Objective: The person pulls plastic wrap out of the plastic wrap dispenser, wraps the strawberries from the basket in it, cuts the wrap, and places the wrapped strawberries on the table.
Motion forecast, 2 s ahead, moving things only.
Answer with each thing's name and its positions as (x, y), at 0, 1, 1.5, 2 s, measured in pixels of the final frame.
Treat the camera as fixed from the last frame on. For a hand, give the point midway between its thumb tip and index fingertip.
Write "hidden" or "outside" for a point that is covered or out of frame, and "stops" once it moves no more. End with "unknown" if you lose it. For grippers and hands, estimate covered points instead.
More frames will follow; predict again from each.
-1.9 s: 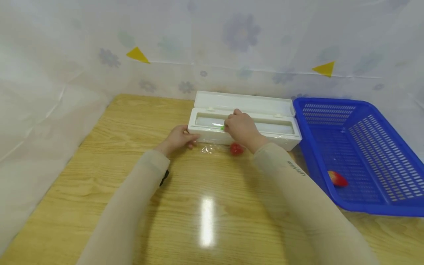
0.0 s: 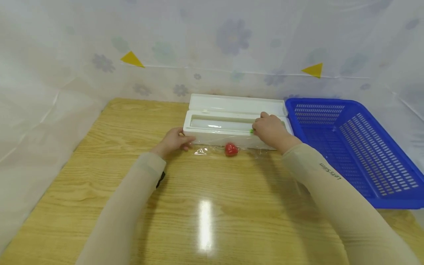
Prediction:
right hand: (256, 134) (271, 130) (282, 129) (285, 129)

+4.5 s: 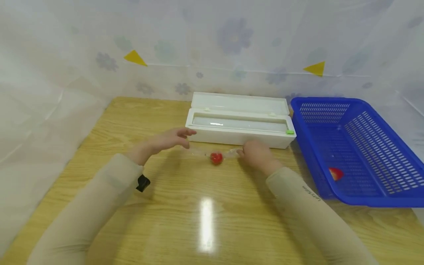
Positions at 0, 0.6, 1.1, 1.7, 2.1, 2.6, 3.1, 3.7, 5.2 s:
red strawberry: (216, 158) (205, 164) (207, 162) (211, 153) (217, 145) (216, 144) (218, 143) (224, 144) (223, 146)
clear plastic wrap sheet: (213, 155) (200, 164) (201, 162) (209, 153) (216, 146) (218, 146) (222, 146) stops
left hand: (196, 141) (196, 165) (199, 158) (208, 152) (214, 142) (215, 134) (223, 137) stops
right hand: (245, 155) (217, 161) (217, 164) (218, 157) (225, 150) (222, 152) (227, 152) (233, 145) (228, 141)

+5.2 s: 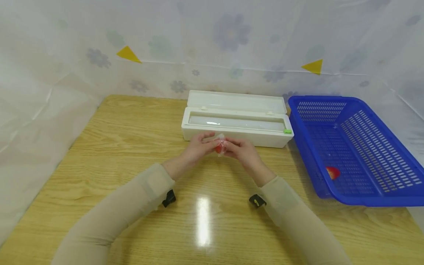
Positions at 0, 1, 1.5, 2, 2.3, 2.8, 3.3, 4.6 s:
red strawberry: (220, 146) (219, 146) (190, 127) (160, 129) (158, 133) stops
clear plastic wrap sheet: (221, 144) (221, 145) (192, 126) (161, 128) (160, 133) hidden hidden (158, 130)
left hand: (221, 137) (222, 144) (190, 125) (161, 124) (157, 125) (163, 123) (190, 121) (205, 119)
right hand: (225, 140) (225, 140) (230, 143) (232, 148) (233, 149) (249, 143) (276, 128) (278, 128)

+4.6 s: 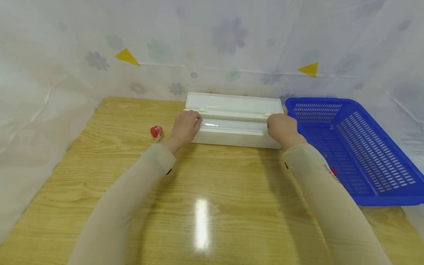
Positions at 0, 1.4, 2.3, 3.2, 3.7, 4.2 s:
left hand: (203, 121) (195, 119) (193, 118) (192, 113) (191, 106) unknown
right hand: (275, 130) (275, 123) (283, 120) (282, 116) (283, 111) unknown

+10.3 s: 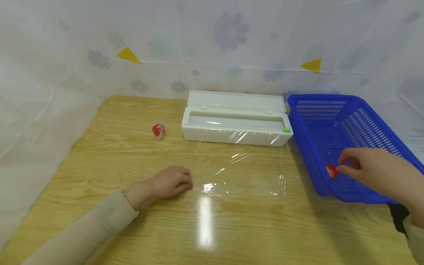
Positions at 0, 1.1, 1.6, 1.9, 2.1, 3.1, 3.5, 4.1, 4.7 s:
red and yellow fruit with stem: (332, 171) hidden hidden hidden hidden (243, 157) (227, 164) stops
clear plastic wrap sheet: (238, 166) (237, 166) (237, 166) (238, 166) (238, 166) (235, 166) (235, 165) (235, 164) (233, 154)
left hand: (192, 188) (192, 188) (191, 189) (191, 189) (191, 189) (193, 189) (193, 189) (193, 187) (196, 166)

